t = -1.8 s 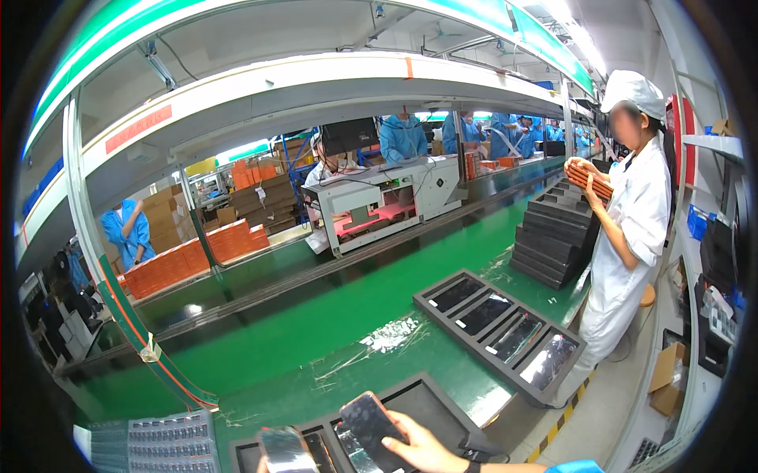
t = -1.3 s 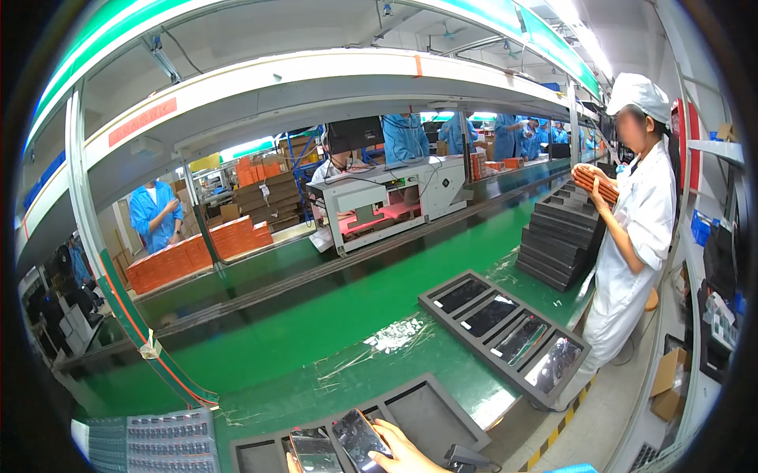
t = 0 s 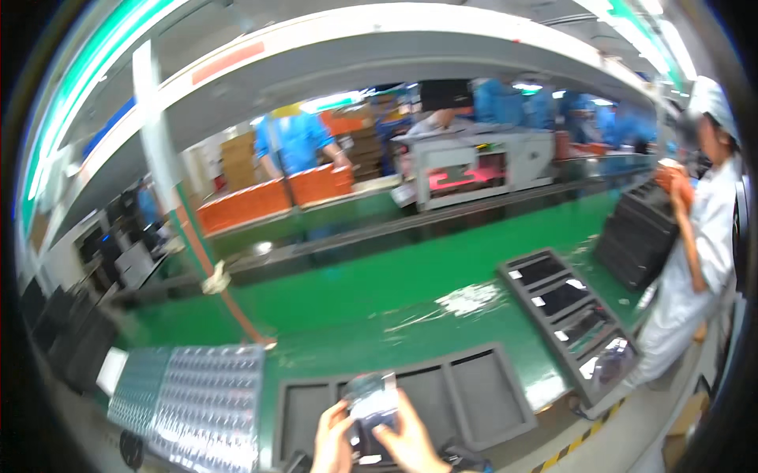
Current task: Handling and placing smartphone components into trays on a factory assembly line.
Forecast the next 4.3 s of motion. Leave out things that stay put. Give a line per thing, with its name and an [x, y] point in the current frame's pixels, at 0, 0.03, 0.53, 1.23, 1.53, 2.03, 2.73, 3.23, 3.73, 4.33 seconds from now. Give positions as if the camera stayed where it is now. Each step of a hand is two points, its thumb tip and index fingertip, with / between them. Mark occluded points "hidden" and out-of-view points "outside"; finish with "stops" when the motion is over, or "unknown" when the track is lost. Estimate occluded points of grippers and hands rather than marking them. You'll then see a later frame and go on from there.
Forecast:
stack of orange smartphones: [373, 414] [365, 412] [351, 400] [374, 404] [420, 428] [443, 425] [425, 422] stops
left hand: [354, 416]/[349, 400] [348, 419]/[346, 403] [342, 409]/[333, 392] [377, 426]/[366, 402] [401, 445]/[410, 414] [425, 443]/[426, 403] [239, 447]/[233, 442] [169, 455]/[162, 450] [165, 447]/[163, 448] [159, 445]/[158, 445]
right hand: [375, 430]/[390, 392] [370, 431]/[386, 394] [360, 433]/[374, 396] [418, 417]/[429, 385] [460, 402]/[437, 388] [464, 402]/[450, 396] [470, 391]/[459, 393] stops

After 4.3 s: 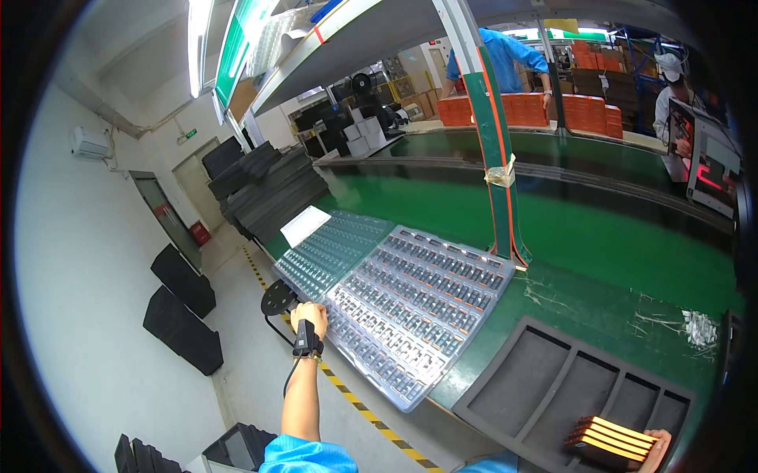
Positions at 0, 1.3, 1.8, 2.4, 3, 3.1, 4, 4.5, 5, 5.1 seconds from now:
small SIM card tray: hidden hidden [334, 293] [421, 367] [435, 366] [435, 365] [526, 386] [532, 387] stops
left hand: [323, 310]/[322, 309] [322, 307]/[320, 306] [335, 299]/[334, 299] [427, 379]/[425, 368] [431, 375]/[433, 366] [430, 375]/[431, 367] [516, 393]/[521, 380] [519, 388]/[527, 374] [517, 390]/[520, 380] [522, 389]/[524, 380]

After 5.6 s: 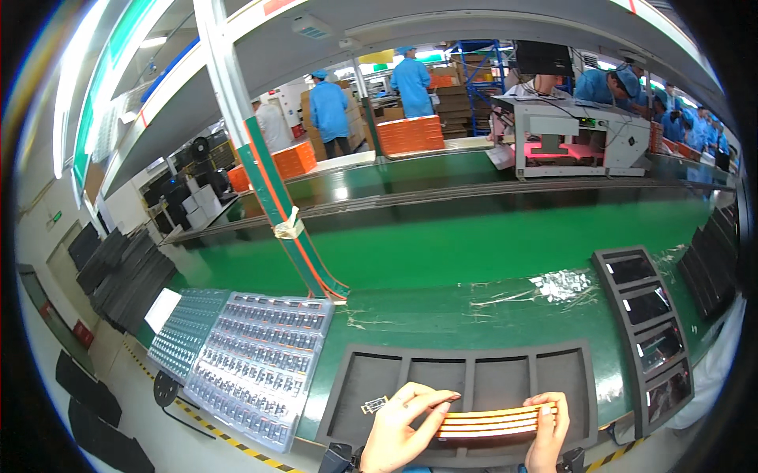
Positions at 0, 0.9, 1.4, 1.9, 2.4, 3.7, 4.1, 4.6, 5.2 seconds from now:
stack of orange smartphones: [488, 425] [522, 422] [503, 425] [501, 425] [509, 421] [503, 424] [489, 427] stops
small SIM card tray: [374, 406] [374, 406] [374, 406] [374, 406] [374, 406] [490, 416] hidden hidden hidden
left hand: [444, 406]/[449, 394] [532, 410]/[540, 399] [534, 421]/[553, 401] [526, 428]/[546, 409] [519, 426]/[529, 411] [485, 426]/[488, 409] [532, 419]/[540, 408] [534, 421]/[543, 412] [532, 418]/[538, 408]
right hand: [546, 406]/[535, 403] [563, 404]/[534, 403] [560, 404]/[533, 405] stops

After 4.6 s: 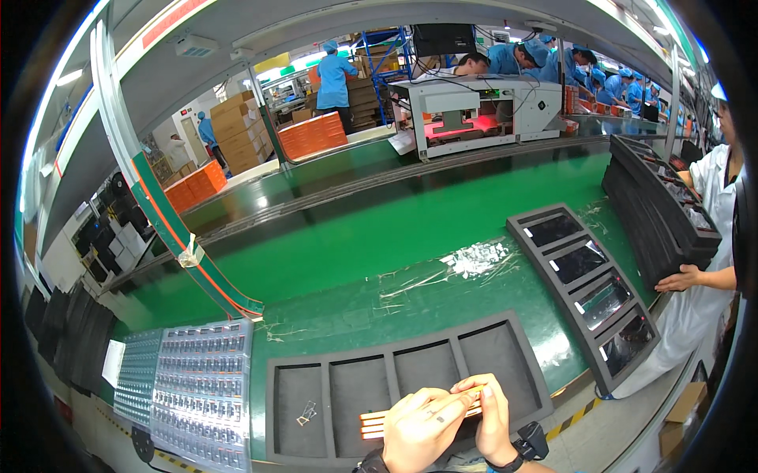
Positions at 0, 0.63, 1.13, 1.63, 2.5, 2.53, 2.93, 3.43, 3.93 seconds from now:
stack of orange smartphones: [423, 417] [422, 416] [424, 417] [430, 416] [426, 415] [427, 414] [437, 412] [421, 419] [419, 416]
small SIM card tray: [309, 409] [309, 409] [309, 409] [313, 404] [321, 394] [323, 394] [409, 419] [468, 399] hidden
left hand: [466, 408]/[472, 398] [464, 404]/[467, 394] [468, 417]/[470, 406] [341, 401]/[339, 391] [328, 407]/[319, 420] [332, 408]/[323, 423] [399, 421]/[390, 408] [460, 409]/[462, 397] [461, 415]/[468, 405]

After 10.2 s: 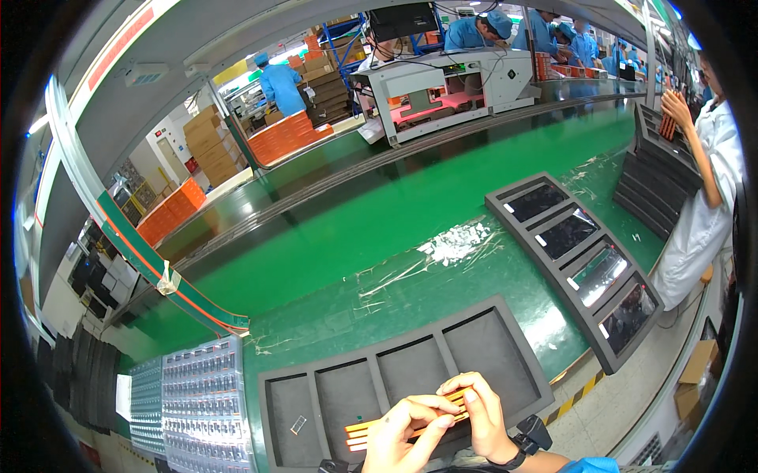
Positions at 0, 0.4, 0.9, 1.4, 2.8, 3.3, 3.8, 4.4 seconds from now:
small SIM card tray: [298, 425] [298, 425] [298, 425] [298, 425] [377, 415] [461, 420] hidden hidden
left hand: [444, 420]/[437, 423] [443, 419]/[447, 406] [452, 432]/[466, 413] [446, 431]/[451, 422] [379, 426]/[370, 429] [448, 426]/[451, 416] [456, 425]/[459, 410] [455, 433]/[464, 418]

